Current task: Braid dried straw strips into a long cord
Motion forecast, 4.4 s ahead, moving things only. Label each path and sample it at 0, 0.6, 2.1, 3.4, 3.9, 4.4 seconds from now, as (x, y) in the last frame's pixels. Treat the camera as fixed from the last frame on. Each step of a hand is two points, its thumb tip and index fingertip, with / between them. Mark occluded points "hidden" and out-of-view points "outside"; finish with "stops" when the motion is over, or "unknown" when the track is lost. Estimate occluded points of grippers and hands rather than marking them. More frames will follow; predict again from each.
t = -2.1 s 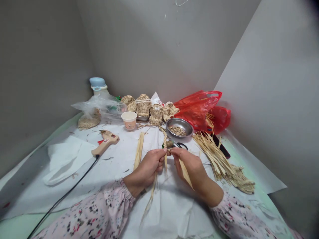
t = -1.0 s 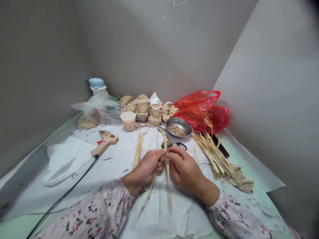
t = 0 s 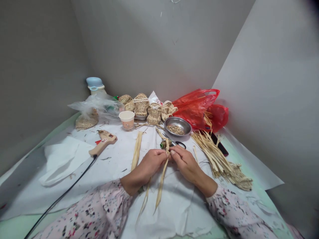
left hand: (169, 156)/(164, 163) (169, 157)/(167, 165) (173, 165)/(171, 172) (168, 154)/(167, 164) (166, 151)/(160, 159) (167, 149)/(168, 156)
right hand: (173, 152)/(168, 155) (171, 155)/(168, 159) (174, 149)/(174, 154) (172, 152)/(170, 156) (167, 164)/(163, 162) (189, 145)/(189, 145)

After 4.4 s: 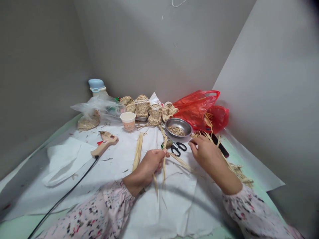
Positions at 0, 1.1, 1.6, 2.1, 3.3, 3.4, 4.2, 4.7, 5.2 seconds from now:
braided straw cord: (165, 149) (165, 149) (166, 149) (168, 150) (170, 151) (170, 151) (172, 151) stops
left hand: (168, 150)/(169, 157) (168, 150)/(164, 159) (169, 153)/(165, 161) (172, 154)/(168, 162) (169, 156)/(168, 164) (169, 156)/(169, 165) (171, 158)/(171, 166) (172, 164)/(169, 167) (170, 170)/(171, 170)
right hand: (190, 145)/(190, 146) (174, 162)/(167, 152) (172, 165)/(167, 154) (174, 153)/(168, 154) (172, 156)/(169, 159) (172, 155)/(169, 160) (174, 154)/(171, 157) stops

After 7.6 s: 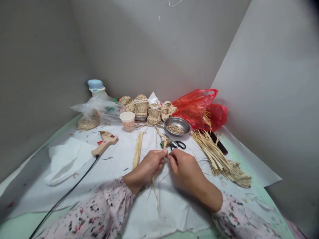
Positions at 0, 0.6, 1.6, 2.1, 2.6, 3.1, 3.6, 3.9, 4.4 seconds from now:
dried straw strip: hidden hidden hidden hidden (201, 122) (179, 164) (173, 164) (169, 167) (168, 168)
left hand: (169, 150)/(165, 160) (171, 151)/(169, 160) (170, 151)/(168, 159) (170, 150)/(168, 159) (169, 150)/(168, 158) (169, 149)/(165, 156) (167, 148)/(164, 154) (167, 146)/(163, 153) (165, 145)/(161, 152)
right hand: (171, 157)/(170, 161) (178, 147)/(176, 152) (215, 152)/(212, 152) (213, 152)/(212, 154) (195, 135)/(196, 139) (174, 161)/(167, 155) (172, 164)/(166, 160) stops

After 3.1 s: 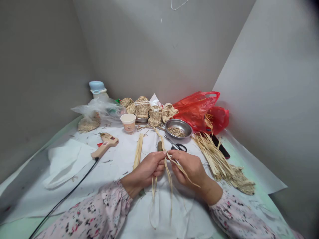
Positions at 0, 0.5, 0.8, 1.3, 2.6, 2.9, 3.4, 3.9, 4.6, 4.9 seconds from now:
dried straw strip: (180, 169) (174, 169) (170, 172) (169, 172) (168, 175) (167, 175) (167, 175) (169, 178) (168, 180) hidden
left hand: (170, 153)/(166, 160) (168, 151)/(165, 157) (168, 150)/(164, 156) (167, 149)/(162, 155) (166, 150)/(161, 156) (166, 150)/(162, 156) (167, 150)/(166, 158) (170, 156)/(168, 163) (170, 160)/(169, 166) (171, 161)/(168, 167)
right hand: (176, 165)/(168, 159) (174, 168)/(167, 164) (173, 168)/(168, 166) (172, 169)/(166, 165) (170, 172)/(163, 167) (169, 171)/(165, 169) (179, 157)/(174, 152) (173, 157)/(168, 159) (173, 157)/(168, 163) (172, 159)/(168, 162)

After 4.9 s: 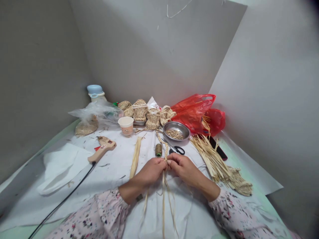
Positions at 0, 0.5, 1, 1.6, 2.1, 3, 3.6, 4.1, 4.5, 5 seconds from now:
braided straw cord: (166, 157) (168, 155) (168, 155) (169, 154) (170, 154) (170, 154) (165, 154) (162, 154) (160, 153) (160, 151)
left hand: (168, 163)/(165, 169) (165, 160)/(164, 167) (168, 160)/(168, 171) (170, 166)/(170, 174) (168, 171)/(169, 172) (169, 154)/(170, 159) (169, 157)/(166, 166) (166, 158)/(165, 165) (165, 155)/(158, 162) (165, 152)/(163, 160)
right hand: (169, 161)/(166, 164) (171, 159)/(170, 163) (172, 158)/(170, 160) (172, 157)/(170, 160) (171, 156)/(169, 157) (171, 156)/(171, 159) (170, 157)/(166, 158) (168, 158)/(165, 159) (166, 166)/(161, 163) (165, 170)/(160, 170)

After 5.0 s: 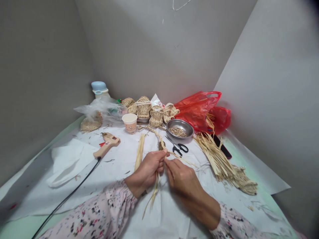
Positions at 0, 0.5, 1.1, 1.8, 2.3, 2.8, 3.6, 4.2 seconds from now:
dried straw strip: hidden hidden hidden (207, 168) (216, 150) (178, 189) (172, 191) (173, 189)
right hand: (169, 167)/(163, 167) (197, 151)/(197, 154) (211, 156)/(213, 160) (215, 167)/(204, 168) (208, 139)/(205, 133) (174, 161)/(169, 151) (169, 162)/(168, 150) (175, 158)/(172, 155)

